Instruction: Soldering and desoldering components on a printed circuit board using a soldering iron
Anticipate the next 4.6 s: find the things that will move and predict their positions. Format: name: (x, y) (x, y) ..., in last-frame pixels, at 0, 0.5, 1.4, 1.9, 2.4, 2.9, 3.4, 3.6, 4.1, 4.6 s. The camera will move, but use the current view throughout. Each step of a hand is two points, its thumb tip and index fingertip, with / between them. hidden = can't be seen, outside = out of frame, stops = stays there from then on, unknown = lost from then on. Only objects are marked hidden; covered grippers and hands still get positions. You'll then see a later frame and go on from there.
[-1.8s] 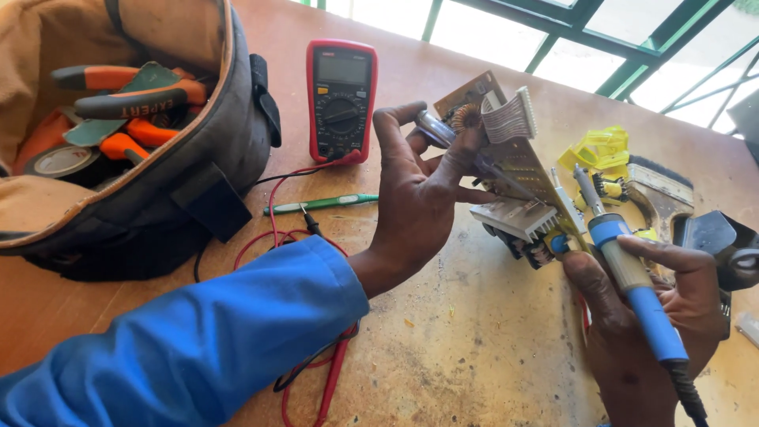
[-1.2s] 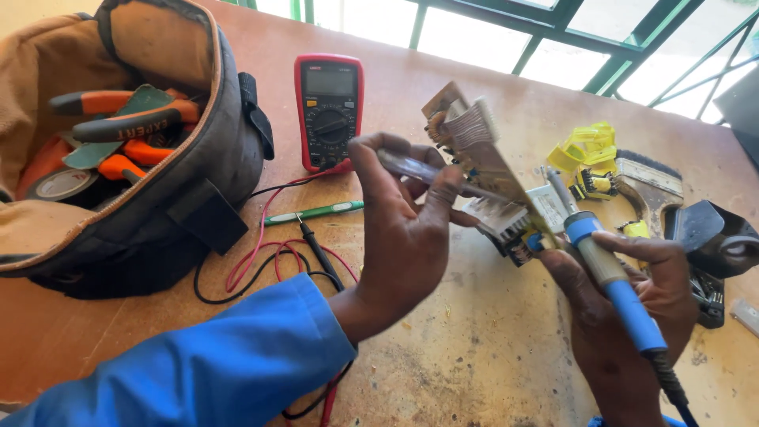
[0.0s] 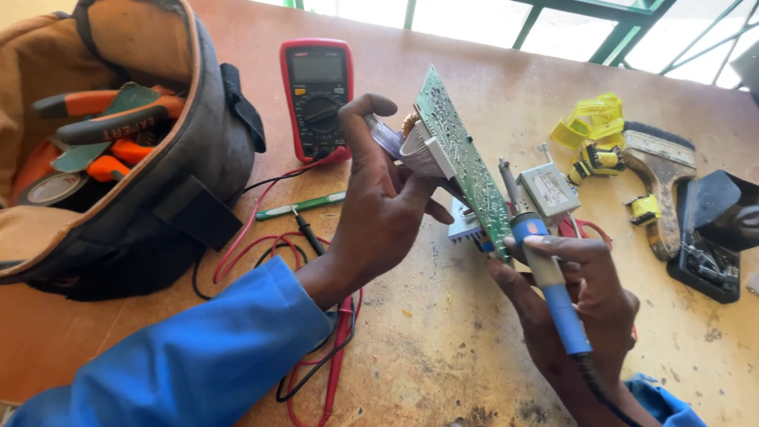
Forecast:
green and brown circuit board: (465, 164) (455, 172) (453, 169) (460, 168) (462, 169) (576, 171) (582, 171) (568, 168) (542, 179) (543, 171)
blue soldering iron: (543, 263) (589, 287) (574, 320) (605, 336) (554, 257) (599, 275) (627, 277) (625, 278) stops
clear-handled screwdriver: (391, 140) (371, 130) (370, 129) (378, 141) (389, 156) (514, 208) (531, 156) (505, 164) (457, 128) hidden
aluminium heat sink: (465, 223) (438, 232) (423, 231) hidden hidden hidden (512, 262) (508, 254) (486, 250) (490, 254)
left hand: (442, 167)/(398, 124) (453, 185)/(383, 121) (442, 189)/(389, 122) (455, 196)/(398, 132) (467, 201)/(402, 139) (548, 236)/(560, 164) (550, 176)/(564, 103) (515, 171)/(533, 135) (484, 135)/(479, 86) (512, 165)/(496, 101)
right hand: (494, 267)/(541, 242) (560, 276)/(579, 266) (570, 332)/(553, 293) (615, 345)/(594, 301) (478, 293)/(533, 237) (509, 283)/(588, 227) (537, 270)/(596, 209) (535, 266)/(592, 224) (525, 262)/(591, 207) (526, 260)/(548, 288)

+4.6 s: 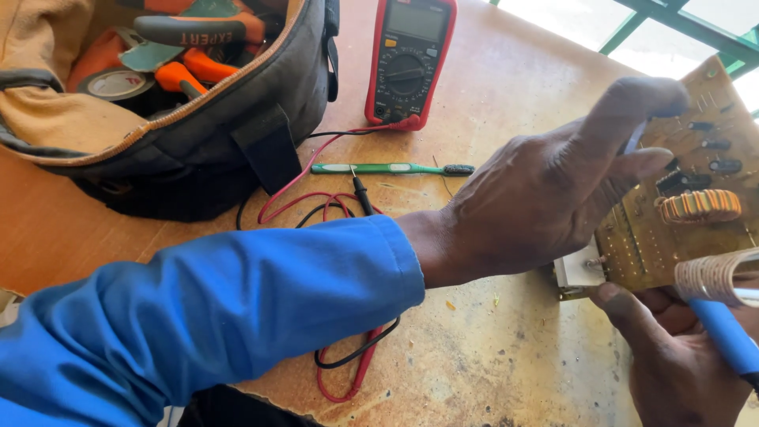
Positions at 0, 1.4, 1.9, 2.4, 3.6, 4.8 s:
green and brown circuit board: (676, 190) (583, 197) (563, 198) (729, 189) (704, 212) (617, 215)
blue soldering iron: (717, 326) (659, 283) (640, 285) (745, 300) (721, 303) (720, 325)
clear-handled screwdriver: hidden (568, 113) (496, 135) (700, 180) hidden (533, 185)
aluminium heat sink: (579, 266) hidden hidden (644, 250) (628, 262) hidden
left hand: (661, 174)/(670, 96) (597, 184)/(583, 114) (535, 180)/(505, 125) (750, 49)/outside outside (592, 117)/(520, 197)
right hand: (602, 280)/(622, 315) (552, 307)/(651, 258) (548, 298)/(629, 256) (652, 277)/(730, 265) (622, 282)/(707, 267) outside/(698, 290)

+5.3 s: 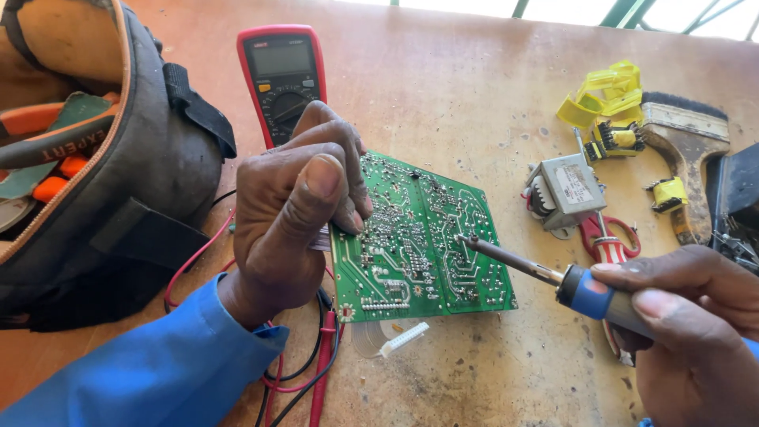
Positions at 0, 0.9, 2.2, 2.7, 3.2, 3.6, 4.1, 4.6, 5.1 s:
green and brown circuit board: (417, 240) (426, 249) (495, 226) (588, 203) (590, 189) (599, 156) (577, 159) (561, 165) (547, 177)
blue soldering iron: (623, 308) (631, 314) (741, 241) (665, 260) (689, 265) (709, 258) (687, 284) (673, 299) (674, 315)
clear-handled screwdriver: (320, 241) hidden hidden hidden hidden hidden (378, 178) (389, 375) (315, 290)
aluminium heat sink: hidden hidden hidden (501, 268) (511, 278) (528, 269) (495, 241) (476, 238) (473, 251)
left hand: (328, 166)/(348, 236) (344, 164)/(354, 248) (495, 14)/(459, 131) (698, 22)/(634, 34) (541, 60)/(542, 30) (481, 157)/(489, 81) (423, 193)/(445, 150) (501, 257)/(465, 293) (280, 113)/(312, 233)
right hand: (649, 303)/(617, 276) (654, 321)/(609, 285) outside/(733, 204) (556, 277)/(614, 210) (565, 253)/(628, 190) (605, 217)/(634, 224) (578, 227)/(639, 252) (565, 235)/(620, 233) (564, 246)/(626, 180)

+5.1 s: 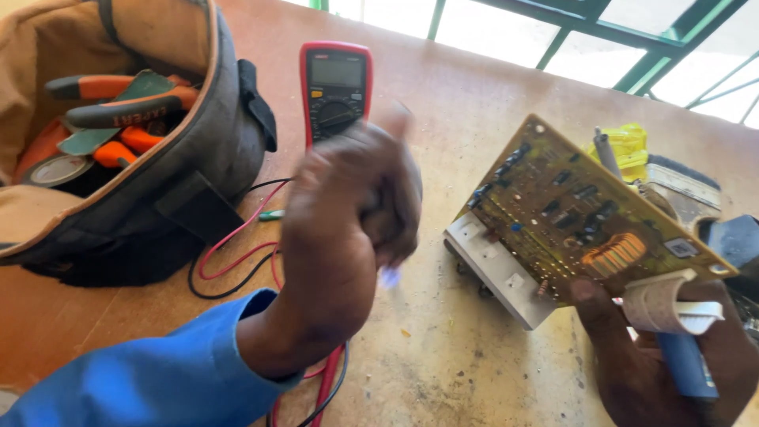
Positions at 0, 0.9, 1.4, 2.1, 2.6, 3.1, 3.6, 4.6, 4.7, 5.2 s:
green and brown circuit board: (575, 213) (572, 225) (591, 215) (560, 215) (552, 223) (454, 231) (409, 258) (394, 262) stops
blue soldering iron: (678, 350) (652, 345) (682, 341) (641, 338) (621, 338) (633, 293) (621, 304) (580, 329) (580, 334) (589, 336)
aluminium heat sink: (498, 270) (519, 290) (516, 287) (495, 277) (500, 287) hidden hidden hidden hidden hidden
left hand: (386, 122)/(393, 224) (520, 148)/(540, 203) (517, 93)/(540, 124) (498, 68)/(536, 78) (524, 77)/(519, 118) (406, 82)/(416, 118) (397, 110)/(416, 167) (386, 111)/(404, 169) (385, 116)/(382, 159) (407, 115)/(393, 147)
right hand: (584, 277)/(645, 227) (568, 297)/(598, 314) (571, 276)/(613, 236) (552, 293)/(603, 302) (535, 305)/(569, 296) (666, 297)/(602, 253) (662, 300)/(587, 270) (609, 339)/(559, 298) (607, 347)/(563, 304) (623, 338)/(562, 302)

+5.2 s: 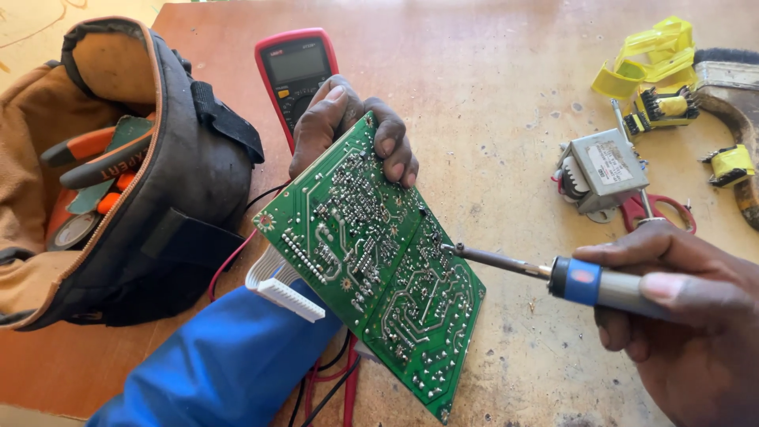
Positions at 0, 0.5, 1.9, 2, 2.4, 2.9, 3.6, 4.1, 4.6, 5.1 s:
green and brown circuit board: (377, 259) (379, 259) (371, 262) (370, 262) (377, 261) (378, 263) (385, 264) (424, 245) (504, 253) (504, 253)
blue soldering iron: (620, 291) (617, 292) (633, 292) (632, 292) (620, 315) (615, 317) (641, 293) (709, 243) (613, 247) (536, 268)
aluminium heat sink: hidden hidden (344, 353) (342, 350) (347, 351) (338, 357) (344, 328) (347, 308) stops
left hand: (348, 94)/(348, 131) (346, 98)/(348, 131) (364, 88)/(367, 112) (365, 88)/(367, 111) (368, 87)/(368, 114) (377, 87)/(374, 120) (362, 95)/(361, 131) (384, 93)/(383, 113) (402, 75)/(376, 112) (391, 180)/(356, 186)
right hand: (659, 289)/(585, 256) (654, 288)/(606, 265) (667, 278)/(599, 265) (667, 280)/(600, 264) (651, 313)/(608, 289) (648, 314)/(599, 292) (687, 293)/(624, 262) (753, 251)/(705, 212) (533, 313)/(578, 214) (470, 352)/(507, 254)

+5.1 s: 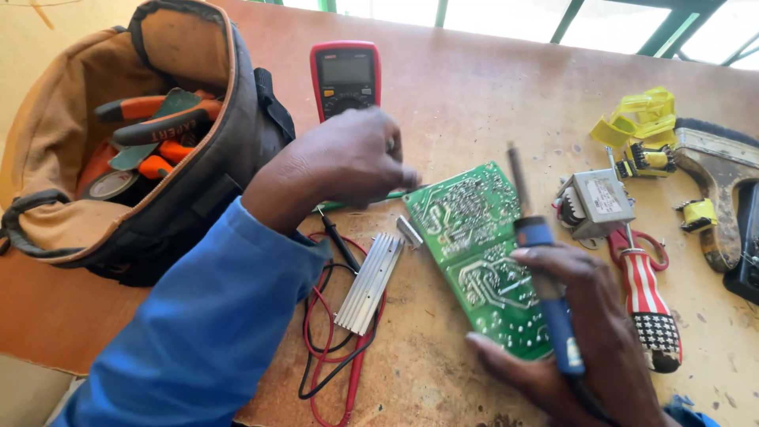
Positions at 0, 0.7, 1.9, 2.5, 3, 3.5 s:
blue soldering iron: (546, 275) (629, 246) (727, 259) outside outside outside
clear-handled screwdriver: hidden hidden (470, 259) (487, 272) (487, 235) (461, 238)
aluminium heat sink: (369, 282) (404, 254) (651, 219) outside outside hidden
left hand: (421, 185)/(388, 186) (425, 201)/(422, 174) (546, 212)/(544, 184) (555, 218)/(567, 217) (505, 168)/(531, 168) (485, 162)/(502, 167)
right hand: (476, 346)/(523, 259) (537, 296)/(618, 217) (642, 252)/(719, 230) outside outside outside

